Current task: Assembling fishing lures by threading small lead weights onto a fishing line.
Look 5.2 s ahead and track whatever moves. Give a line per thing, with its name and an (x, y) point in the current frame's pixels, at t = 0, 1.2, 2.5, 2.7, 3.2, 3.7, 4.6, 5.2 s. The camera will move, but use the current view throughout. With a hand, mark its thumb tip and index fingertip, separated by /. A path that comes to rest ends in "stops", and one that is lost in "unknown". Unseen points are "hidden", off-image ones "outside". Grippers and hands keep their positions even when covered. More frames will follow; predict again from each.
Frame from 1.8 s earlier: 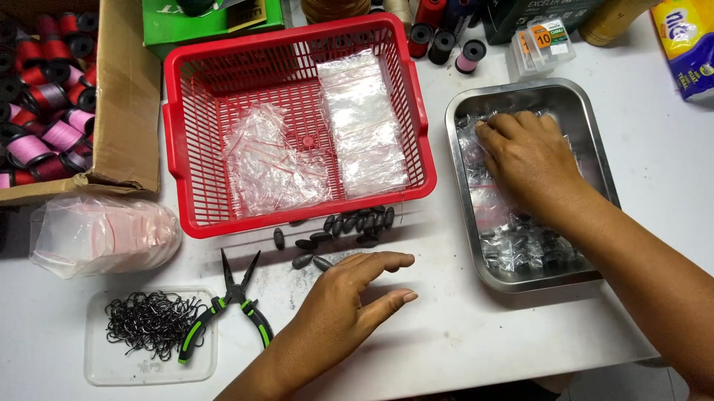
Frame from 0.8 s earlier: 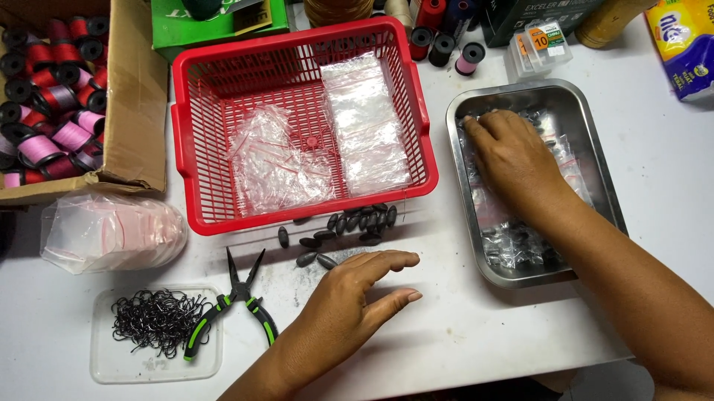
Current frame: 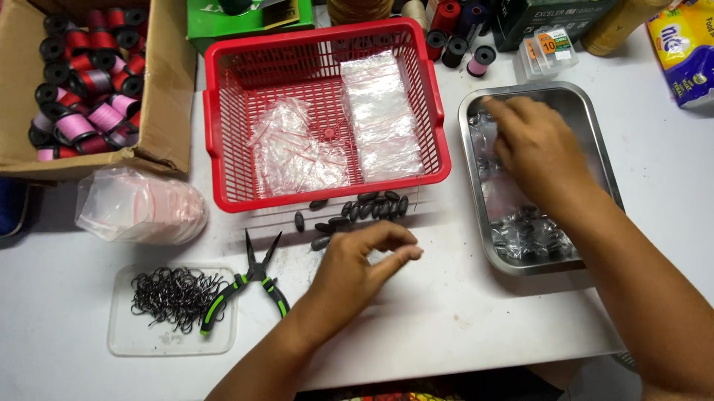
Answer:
small oval lead weight: hidden hidden hidden hidden (367, 224) (362, 221) (274, 182) (210, 183)
thin piece of fishing line: hidden (383, 198) (356, 208) (353, 208) (360, 220) (366, 218) (370, 176) (324, 179)
left hand: (420, 254)/(418, 245) (347, 221)/(352, 211) (333, 212)/(330, 211) (334, 213)/(331, 210) (357, 223)/(367, 214) (366, 225)/(368, 206) (271, 190)/(268, 174) (211, 192)/(208, 178)
right hand: (503, 137)/(488, 98) (423, 196)/(417, 191) (380, 211)/(387, 214) (374, 216)/(380, 217) (378, 216)/(379, 208) (368, 223)/(364, 214) (472, 173)/(459, 161) (448, 183)/(436, 170)

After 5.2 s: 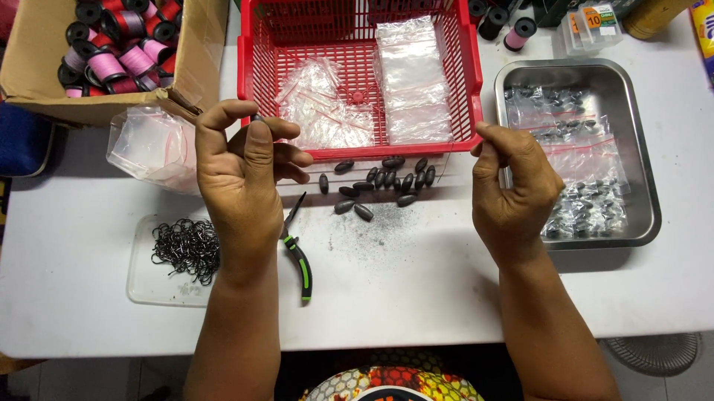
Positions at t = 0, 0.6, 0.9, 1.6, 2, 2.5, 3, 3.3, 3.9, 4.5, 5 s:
small oval lead weight: (255, 117) (316, 133) (375, 163) (395, 176) (397, 180) (399, 181) (406, 184) (404, 184) (407, 185) (415, 193) (415, 194)
thin piece of fishing line: (368, 125) (398, 131) (419, 151) (428, 169) (426, 172) (426, 173) (429, 175) (427, 177) (431, 183) (438, 205) (439, 209)
left hand: (257, 125)/(252, 113) (323, 141)/(324, 123) (385, 172)/(373, 151) (401, 184)/(394, 172) (402, 187)/(396, 173) (402, 187)/(398, 174) (411, 187)/(406, 175) (411, 186)/(410, 175) (412, 186)/(410, 176) (417, 194)/(419, 185) (415, 192)/(421, 188)
right hand: (491, 141)/(480, 127) (480, 133)/(476, 123) (453, 142)/(455, 139) (470, 163)/(460, 158) (457, 167)/(448, 162) (453, 167)/(444, 161) (450, 165)/(439, 161) (446, 165)/(433, 166) (449, 164)/(435, 170) (448, 166)/(434, 175) (449, 163)/(436, 175)

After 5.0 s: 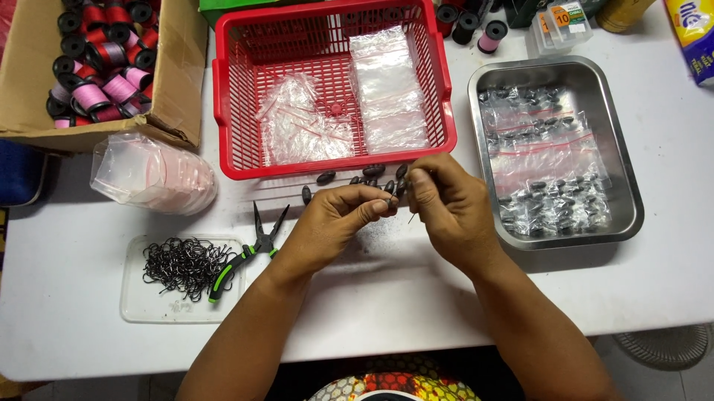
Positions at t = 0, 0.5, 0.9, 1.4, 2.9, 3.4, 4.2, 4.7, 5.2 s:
thin piece of fishing line: (412, 216) (408, 218) (396, 226) (395, 233) (390, 233) (391, 236) (396, 235) (391, 232) (398, 227)
right hand: (416, 171)/(405, 183) (415, 169)/(402, 180) (391, 185)/(375, 187) (387, 190)/(369, 180) (381, 191)/(366, 177) (384, 193)/(368, 181) (397, 188)/(381, 180) (392, 188)/(379, 170) (402, 182)/(388, 163)

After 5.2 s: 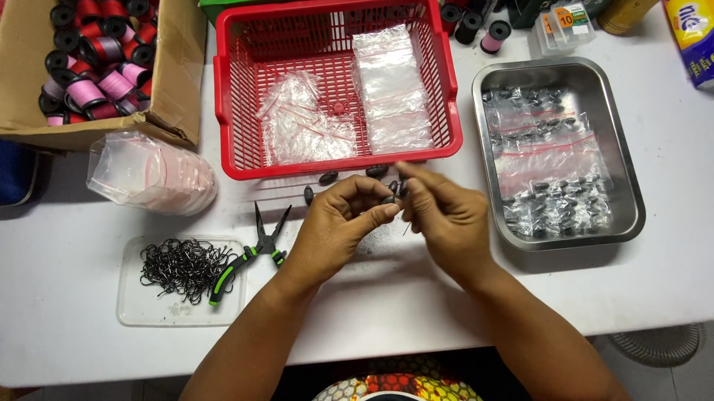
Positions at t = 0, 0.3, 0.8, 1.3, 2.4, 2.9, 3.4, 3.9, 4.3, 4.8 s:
left hand: (397, 205)/(393, 191) (400, 203)/(396, 190) (399, 204)/(399, 193) (397, 204)/(399, 196) (396, 198)/(411, 204) (391, 203)/(406, 209) (393, 200)/(408, 213) (395, 208)/(392, 197) (398, 207)/(395, 197) (401, 209)/(399, 201)
right hand: (411, 182)/(397, 163) (393, 191)/(382, 173) (394, 195)/(381, 180) (396, 193)/(382, 176) (413, 184)/(396, 170) (405, 189)/(387, 181) (402, 193)/(386, 186) (401, 192)/(390, 182) (401, 197)/(393, 206) (415, 192)/(406, 206)

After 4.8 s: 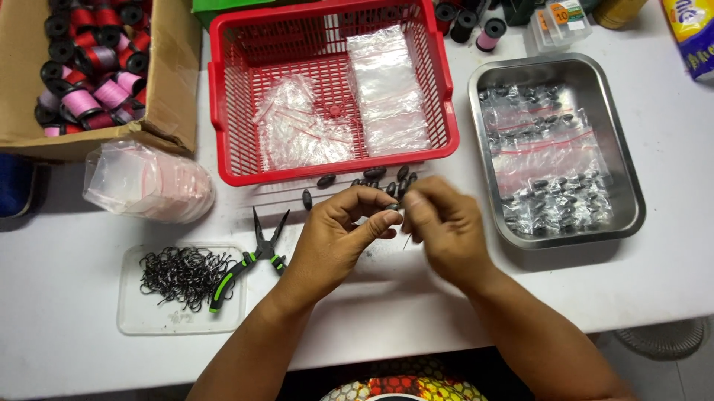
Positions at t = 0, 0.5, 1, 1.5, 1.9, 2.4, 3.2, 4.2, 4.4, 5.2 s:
thin piece of fishing line: (407, 239) (416, 233) (416, 232) (406, 245) (403, 227) (397, 222) (403, 237) (400, 245) (398, 248) (405, 240)
left hand: (396, 211)/(395, 203) (393, 211)/(396, 203) (390, 209)/(397, 206) (388, 203)/(401, 208) (385, 202)/(398, 204) (391, 206)/(388, 192) (395, 209)/(396, 199) (392, 205)/(397, 200) (391, 205)/(398, 202) (382, 199)/(399, 212)
right hand: (410, 194)/(402, 207) (427, 183)/(416, 199) (433, 179)/(419, 195) (403, 196)/(393, 211) (425, 180)/(414, 194) (415, 182)/(404, 193) (413, 187)/(402, 203) (407, 194)/(398, 210) (405, 197)/(395, 211) (416, 182)/(405, 198)

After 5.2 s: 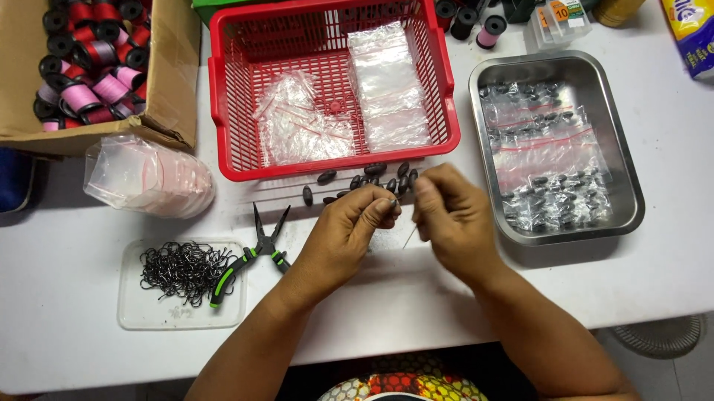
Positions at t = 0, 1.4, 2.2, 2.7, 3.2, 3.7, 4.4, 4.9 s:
left hand: (386, 196)/(403, 209) (399, 204)/(398, 195) (393, 203)/(399, 198) (389, 201)/(402, 203) (391, 199)/(408, 205) (400, 208)/(398, 200) (398, 211)/(398, 202) (399, 208)/(405, 202)
right hand: (421, 179)/(410, 195) (417, 187)/(408, 205) (430, 173)/(420, 192) (423, 181)/(412, 199) (410, 194)/(402, 209) (420, 185)/(409, 201) (427, 179)/(418, 200) (421, 184)/(412, 206)

